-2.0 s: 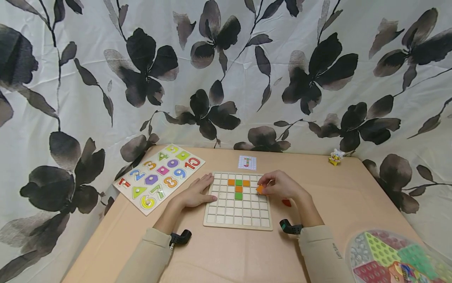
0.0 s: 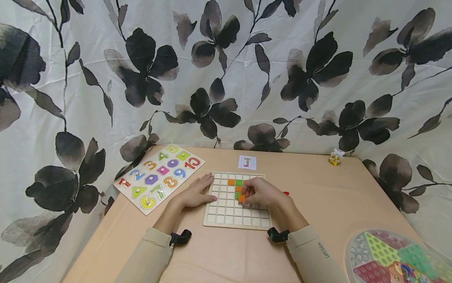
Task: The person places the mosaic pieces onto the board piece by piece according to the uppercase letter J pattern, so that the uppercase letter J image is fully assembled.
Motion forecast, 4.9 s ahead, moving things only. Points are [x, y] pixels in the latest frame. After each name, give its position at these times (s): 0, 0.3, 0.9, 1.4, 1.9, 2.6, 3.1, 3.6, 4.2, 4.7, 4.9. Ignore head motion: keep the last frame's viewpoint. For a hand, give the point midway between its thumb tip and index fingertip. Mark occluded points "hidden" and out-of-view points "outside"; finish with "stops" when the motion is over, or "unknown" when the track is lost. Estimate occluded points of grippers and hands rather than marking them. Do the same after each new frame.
right hand: [242, 202] [240, 203] [238, 206] [239, 205] [239, 206] [239, 205] [242, 193] [250, 187] [260, 182] [270, 182] [273, 183]

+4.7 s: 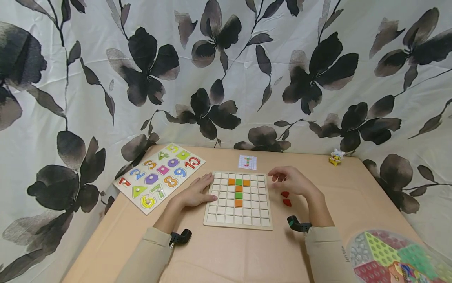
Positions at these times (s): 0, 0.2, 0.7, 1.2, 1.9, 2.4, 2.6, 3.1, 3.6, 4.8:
red quarter-circle mosaic piece: [285, 194] [285, 194] [285, 194] [285, 194] [284, 193] [284, 193] [284, 193] [282, 190] [277, 184] [262, 183]
right hand: [270, 182] [274, 183] [279, 184] [282, 191] [282, 195] [282, 196] [282, 196] [280, 192] [275, 187] [261, 184]

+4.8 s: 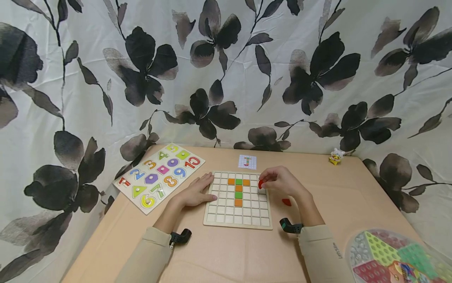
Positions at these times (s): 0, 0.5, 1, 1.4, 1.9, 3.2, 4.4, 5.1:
red quarter-circle mosaic piece: [261, 183] [257, 185] [253, 186] [251, 188] [250, 190] [241, 195] [239, 203] [238, 209]
right hand: [260, 184] [255, 185] [251, 186] [248, 189] [247, 191] [240, 197] [237, 205] [236, 211]

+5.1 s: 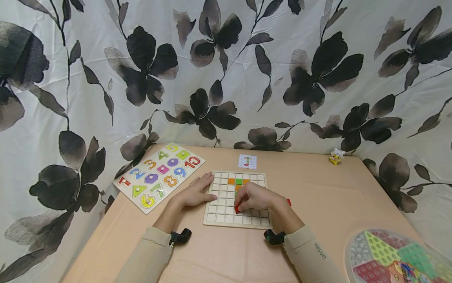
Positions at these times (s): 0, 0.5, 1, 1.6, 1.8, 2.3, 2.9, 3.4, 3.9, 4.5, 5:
right hand: [235, 211] [236, 212] [235, 212] [235, 212] [235, 212] [235, 212] [238, 202] [249, 188] [265, 182] [280, 187] [284, 201]

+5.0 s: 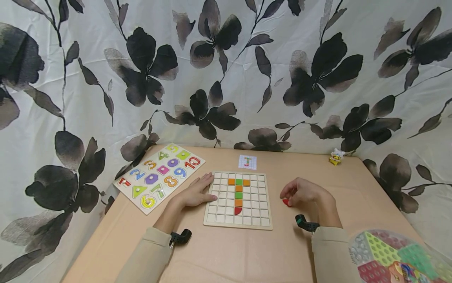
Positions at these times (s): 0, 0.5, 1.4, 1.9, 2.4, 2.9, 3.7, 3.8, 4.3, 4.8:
red quarter-circle mosaic piece: [286, 202] [286, 200] [283, 197] [279, 194] [272, 189] [262, 187] [248, 190] [247, 191] [240, 194] [235, 200]
right hand: [284, 202] [284, 204] [281, 200] [277, 195] [271, 190] [259, 187] [245, 189] [244, 190] [237, 194] [231, 199]

